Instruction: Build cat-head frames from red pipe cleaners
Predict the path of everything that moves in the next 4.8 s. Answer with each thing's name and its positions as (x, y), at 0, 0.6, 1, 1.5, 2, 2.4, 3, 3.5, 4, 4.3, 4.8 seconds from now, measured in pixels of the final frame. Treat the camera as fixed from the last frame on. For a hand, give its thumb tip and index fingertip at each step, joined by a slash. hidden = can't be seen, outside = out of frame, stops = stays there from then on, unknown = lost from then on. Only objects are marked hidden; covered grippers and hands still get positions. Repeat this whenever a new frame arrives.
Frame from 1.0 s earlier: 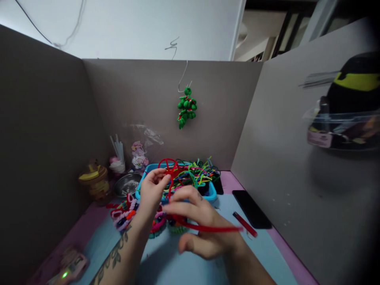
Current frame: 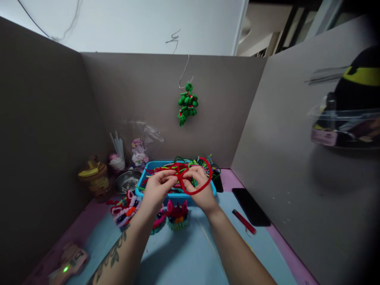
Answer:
red pipe-cleaner frame: (181, 175) (181, 175) (178, 172) (177, 171) (178, 176) (177, 179) (183, 174) (182, 173) (182, 171) (181, 170) (175, 199)
left hand: (179, 178)/(176, 173) (180, 180)/(174, 175) (175, 176)/(169, 172) (177, 178)/(170, 172) (177, 185)/(171, 175) (178, 188)/(174, 177) (181, 182)/(177, 175) (183, 181)/(180, 180) (182, 180)/(179, 179) (179, 178)/(174, 177) (167, 201)/(160, 202)
right hand: (184, 179)/(183, 179) (184, 179)/(184, 186) (180, 190)/(178, 185) (180, 186)/(176, 185) (181, 184)/(182, 183) (179, 185)/(184, 189) (187, 174)/(184, 179) (187, 174)/(184, 180) (186, 175)/(186, 183) (183, 175)/(185, 183) (207, 165)/(203, 168)

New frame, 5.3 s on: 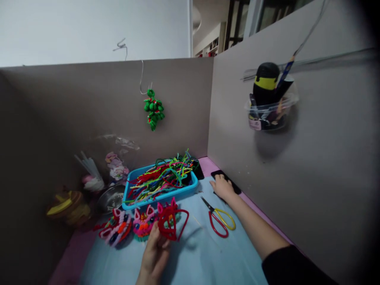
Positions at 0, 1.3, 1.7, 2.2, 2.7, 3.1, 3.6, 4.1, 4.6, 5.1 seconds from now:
red pipe-cleaner frame: hidden (159, 223) (159, 226) (158, 229) (170, 227) (179, 226) (182, 227) (182, 227) (183, 230) (180, 231)
right hand: (212, 180)/(216, 177) (177, 249)/(181, 247) (179, 252)/(183, 251) (213, 186)/(212, 178) (187, 240)/(180, 238) (185, 237)/(187, 233) (188, 231)/(192, 238) (193, 225)/(193, 217) (199, 218)/(193, 217) (203, 216)/(201, 216)

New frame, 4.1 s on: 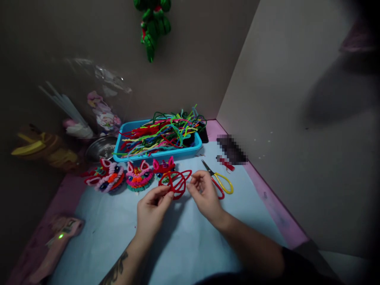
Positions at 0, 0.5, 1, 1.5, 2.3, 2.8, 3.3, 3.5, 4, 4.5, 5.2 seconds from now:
red pipe-cleaner frame: (176, 184) (176, 188) (174, 188) (167, 187) (168, 187) (179, 191) (179, 192) (178, 191) (177, 189) stops
left hand: (173, 193)/(170, 189) (173, 196)/(170, 190) (172, 192)/(169, 188) (169, 190)/(166, 186) (169, 191)/(167, 187) (176, 198)/(175, 194) (176, 199)/(175, 195) (176, 198)/(175, 195) (176, 198)/(173, 195) stops
right hand: (188, 184)/(190, 177) (196, 179)/(190, 177) (201, 178)/(199, 177) (199, 199)/(195, 201) (207, 190)/(207, 190) (193, 184)/(195, 184) (201, 175)/(203, 176) (188, 189)/(191, 187) (190, 194)/(184, 188) (193, 190)/(190, 190) (194, 190)/(189, 190)

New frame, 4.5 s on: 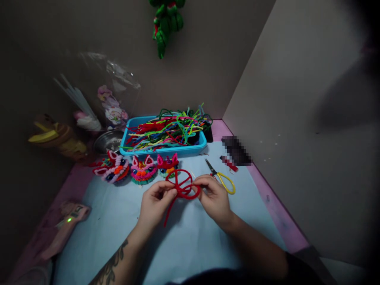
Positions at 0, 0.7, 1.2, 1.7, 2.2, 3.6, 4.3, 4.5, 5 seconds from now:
right hand: (195, 186)/(193, 186) (196, 187)/(192, 185) (189, 192)/(185, 192) (195, 188)/(191, 185) (189, 191)/(189, 191) (191, 191)/(185, 190) (198, 183)/(193, 183) (196, 184)/(193, 183) (197, 185)/(195, 188)

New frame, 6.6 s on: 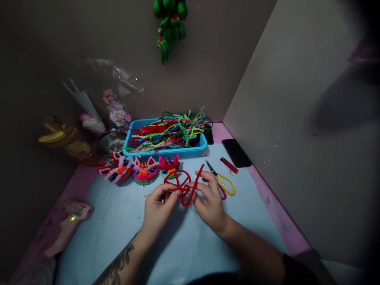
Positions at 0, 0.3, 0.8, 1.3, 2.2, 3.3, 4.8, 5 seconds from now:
right hand: (193, 191)/(188, 188) (194, 191)/(189, 192) (192, 190)/(188, 190) (192, 195)/(185, 196) (186, 205)/(187, 208) (186, 198)/(185, 195) (188, 190)/(188, 194) (187, 191)/(187, 194)

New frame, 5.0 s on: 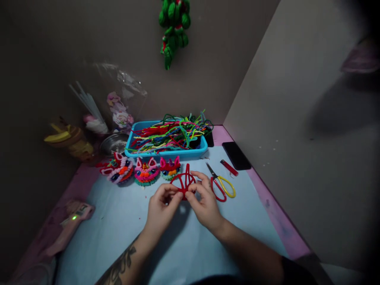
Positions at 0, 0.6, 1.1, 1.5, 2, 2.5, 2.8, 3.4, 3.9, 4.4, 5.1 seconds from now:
red pipe-cleaner frame: (183, 184) (182, 184) (181, 184) (182, 187) (184, 190) (186, 182) (179, 182) (184, 185) (174, 180) (177, 181) (183, 184)
left hand: (181, 193)/(178, 192) (181, 193)/(176, 195) (180, 193)/(175, 196) (180, 190)/(173, 189) (178, 190)/(175, 190) (183, 190)/(180, 180) (179, 188)/(174, 182) (177, 187)/(174, 184) (175, 187)/(172, 184) (176, 189)/(174, 184) (181, 190)/(179, 186)
right hand: (189, 191)/(188, 195) (189, 191)/(189, 195) (185, 191)/(186, 195) (186, 192)/(185, 192) (190, 187)/(188, 189) (188, 189)/(187, 191) (184, 195)/(181, 195) (189, 184)/(189, 182) (206, 174)/(205, 174) (199, 182)/(196, 181) (190, 187)/(191, 188)

